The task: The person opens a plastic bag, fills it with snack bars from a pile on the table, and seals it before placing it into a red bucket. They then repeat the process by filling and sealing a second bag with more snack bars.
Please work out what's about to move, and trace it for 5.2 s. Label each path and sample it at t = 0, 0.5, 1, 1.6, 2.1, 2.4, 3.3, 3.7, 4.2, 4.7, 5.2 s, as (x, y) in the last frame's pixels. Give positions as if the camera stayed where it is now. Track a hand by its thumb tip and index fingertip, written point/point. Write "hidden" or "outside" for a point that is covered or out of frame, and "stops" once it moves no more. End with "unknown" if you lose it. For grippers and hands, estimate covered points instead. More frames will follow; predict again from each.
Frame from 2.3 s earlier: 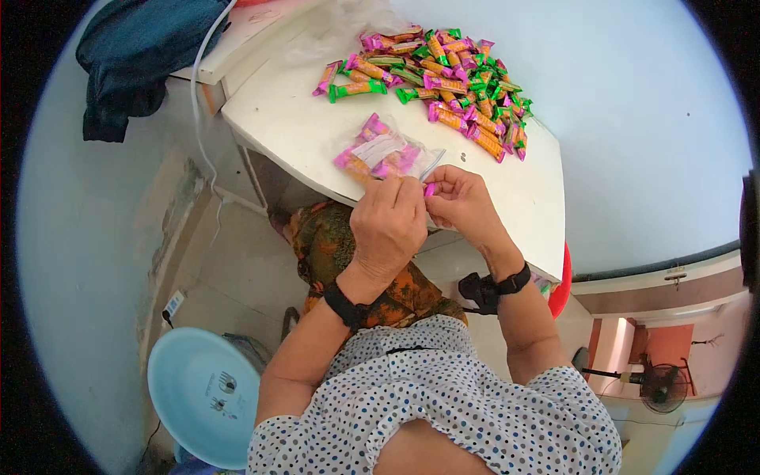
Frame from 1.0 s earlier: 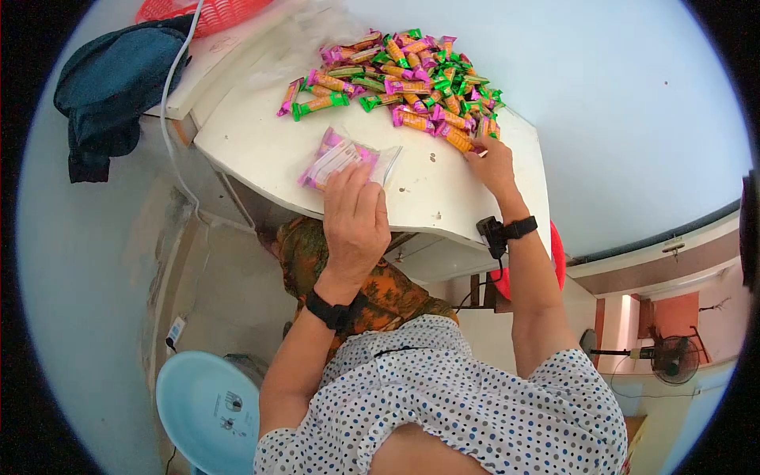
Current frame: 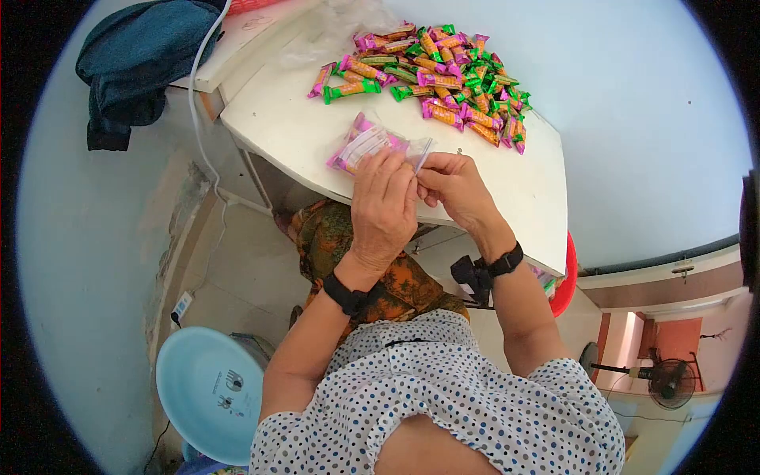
pink snack bar: (483, 133) (483, 133) (482, 130) (475, 138) (425, 171) (408, 156) hidden hidden hidden hidden hidden
pink snack bar: (481, 118) (481, 118) (481, 118) (481, 118) (481, 118) (481, 118) (481, 118) (485, 130) (489, 146) (453, 175) (421, 151)
left hand: (410, 178)/(409, 169) (410, 173)/(407, 163) (406, 179)/(404, 164) (399, 177)/(405, 158) (402, 175)/(404, 157) (404, 176)/(402, 155) (407, 173)/(405, 151) (397, 179)/(400, 142) (392, 177)/(398, 151) (402, 175)/(404, 146) (409, 184)/(420, 152)
right hand: (416, 173)/(408, 171) (399, 165)/(389, 163) (491, 124)/(490, 108) (487, 153)/(485, 145) (431, 178)/(432, 170) (414, 165)/(427, 154) (406, 162)/(408, 129) (487, 140)/(485, 122) (499, 158)/(495, 146) (459, 185)/(442, 181) (428, 165)/(426, 157)

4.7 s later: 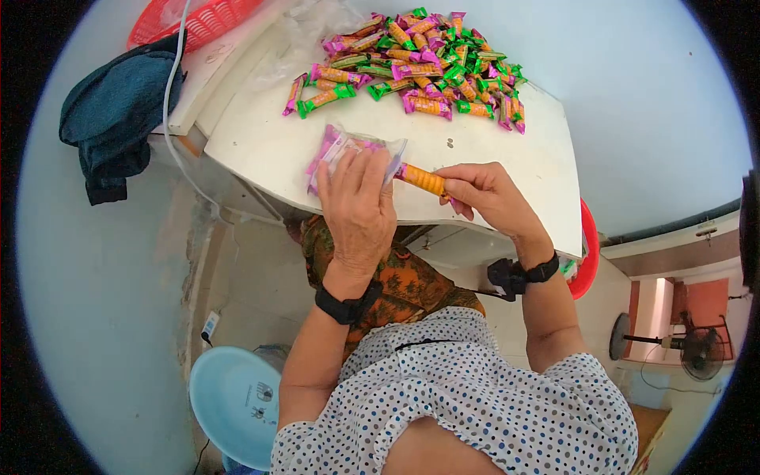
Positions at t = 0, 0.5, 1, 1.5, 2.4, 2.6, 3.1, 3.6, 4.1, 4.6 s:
clear zip bag of pink snack bars: (354, 160) (360, 162) (359, 163) (368, 175) (386, 194) (417, 257) (394, 270) (396, 266) (403, 268) (403, 272)
pink snack bar: (425, 180) (385, 161) hidden hidden hidden hidden hidden hidden hidden hidden
left hand: (386, 180)/(381, 151) (394, 188)/(398, 155) (399, 197)/(398, 160) (385, 232)/(369, 197) (377, 236)/(382, 213) (372, 266)/(376, 250) (357, 278)/(355, 278) (369, 276)/(357, 254) (386, 260)/(381, 255) (391, 264)/(385, 261)
right hand: (447, 182)/(430, 179) (412, 165)/(411, 156) (404, 161)/(400, 144) (426, 159)/(422, 150) (439, 200)/(433, 182) (466, 228)/(466, 215) (425, 237)/(416, 243) (422, 236)/(419, 243) (417, 248)/(414, 247) (414, 252)/(414, 256)

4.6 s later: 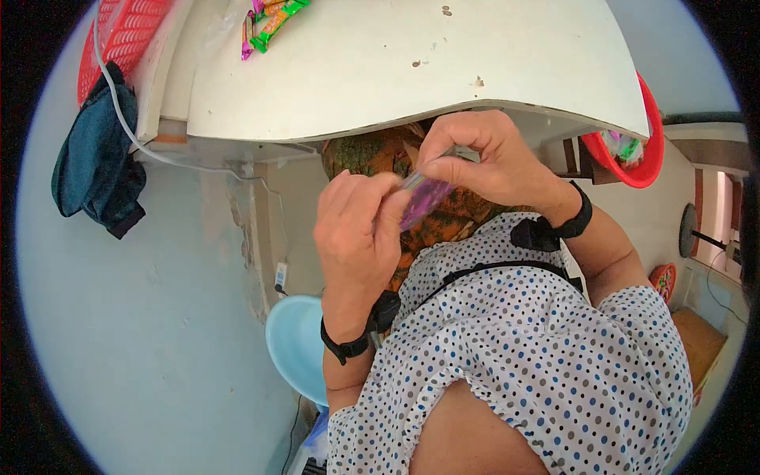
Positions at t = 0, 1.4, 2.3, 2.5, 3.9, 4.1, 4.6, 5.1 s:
clear zip bag of pink snack bars: (422, 198) (422, 206) (467, 211) (519, 204) (613, 108) (619, 107) (626, 104) hidden
left hand: (404, 191)/(394, 190) (396, 215)/(385, 203) (444, 214)/(440, 204) (484, 190)/(480, 179) (408, 131)/(415, 148) (411, 130)/(418, 147) (407, 135)/(415, 151) (347, 124)/(358, 136)
right hand: (431, 169)/(433, 173) (450, 177)/(454, 177) (474, 215)/(464, 192) (531, 191)/(525, 189) (617, 121)/(614, 121) (624, 119)/(632, 115) (609, 116)/(612, 109) unknown

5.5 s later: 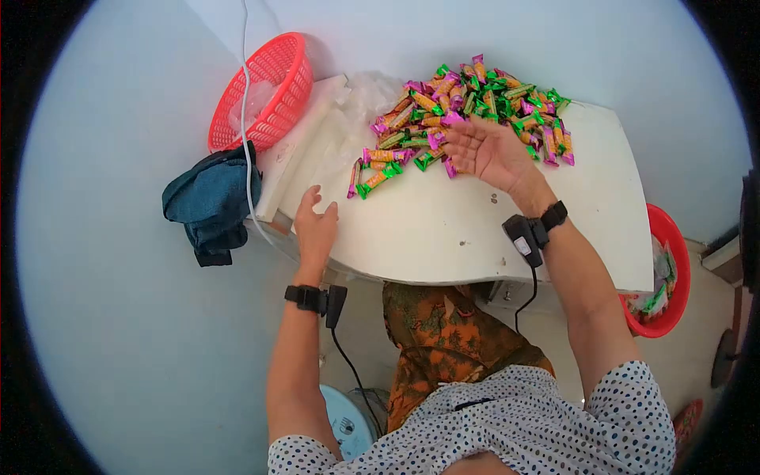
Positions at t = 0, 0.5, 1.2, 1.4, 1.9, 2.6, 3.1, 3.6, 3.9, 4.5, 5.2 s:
clear zip bag with white label: hidden (329, 153) (413, 189) (408, 190) (399, 230) (397, 235) (395, 241) (395, 241) (391, 241) (388, 232) (385, 204)
left hand: (332, 204)/(316, 188) (325, 177)/(319, 176) (380, 203)/(386, 202) (363, 227)/(370, 229) (342, 242)/(350, 238) (357, 239)/(359, 239) (364, 240)/(363, 243) (344, 237)/(354, 241) (332, 234)/(338, 237) (346, 246)/(336, 242) (415, 223)/(396, 213)
right hand: (475, 117)/(456, 126) (462, 134)/(442, 144) (440, 172)/(422, 177) (435, 166)/(432, 177) (423, 202)/(427, 213) (419, 212)/(429, 192) (415, 223)/(429, 221) (420, 211)/(427, 214) (420, 216)/(429, 222) (418, 210)/(421, 217) (436, 217)/(403, 204)

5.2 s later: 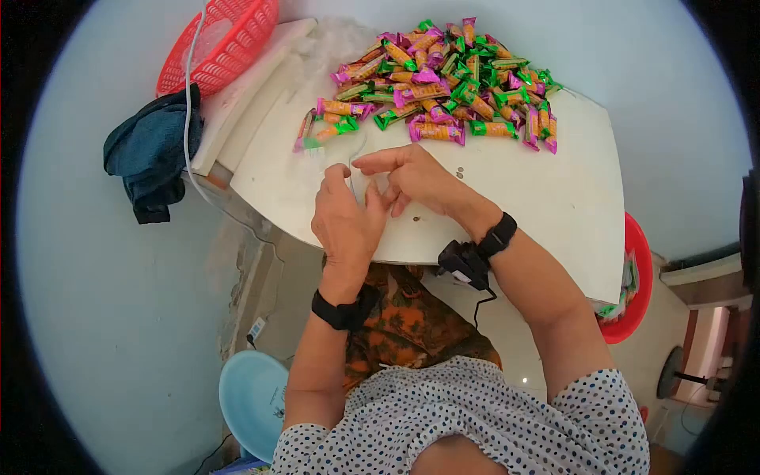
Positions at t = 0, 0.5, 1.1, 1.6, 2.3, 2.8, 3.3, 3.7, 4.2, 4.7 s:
clear zip bag with white label: (336, 160) (333, 158) (312, 160) (279, 164) (297, 158) (325, 165) (324, 166) (340, 180) (349, 183) (344, 185)
green snack bar: hidden hidden hidden hidden (414, 157) (404, 133) (380, 175) (383, 187) (370, 204) (346, 211)
left hand: (369, 186)/(348, 172) (347, 180)/(341, 168) (323, 182)/(322, 185) (296, 183)/(290, 185) (311, 180)/(308, 181) (338, 182)/(333, 182) (338, 182)/(335, 184) (375, 190)/(372, 191) stops
right hand: (394, 181)/(358, 162) (386, 186)/(362, 182) (406, 126)/(391, 116) (319, 137)/(303, 124) (426, 154)/(408, 151) (403, 156)/(399, 134) (404, 186)/(395, 169) (398, 197)/(392, 182) (391, 210)/(383, 195) (409, 176)/(397, 163)

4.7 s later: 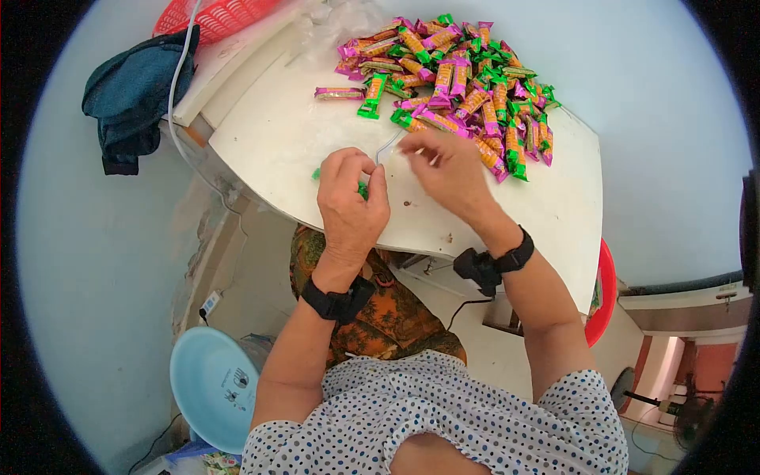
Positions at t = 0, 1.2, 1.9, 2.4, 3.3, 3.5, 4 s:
clear zip bag with white label: (344, 154) (344, 151) (357, 150) (361, 152) (355, 155) (350, 153) (349, 152)
green snack bar: (413, 122) (410, 164) (370, 166) hidden hidden hidden hidden
green snack bar: (515, 152) (515, 152) (515, 152) (515, 147) (456, 154) (420, 167) (411, 161)
right hand: (412, 157)/(402, 142) (430, 152)/(438, 173) (395, 167)/(399, 160) (505, 162)/(523, 155) (487, 158)/(487, 163) (445, 170)/(447, 178) (435, 160)/(439, 172)

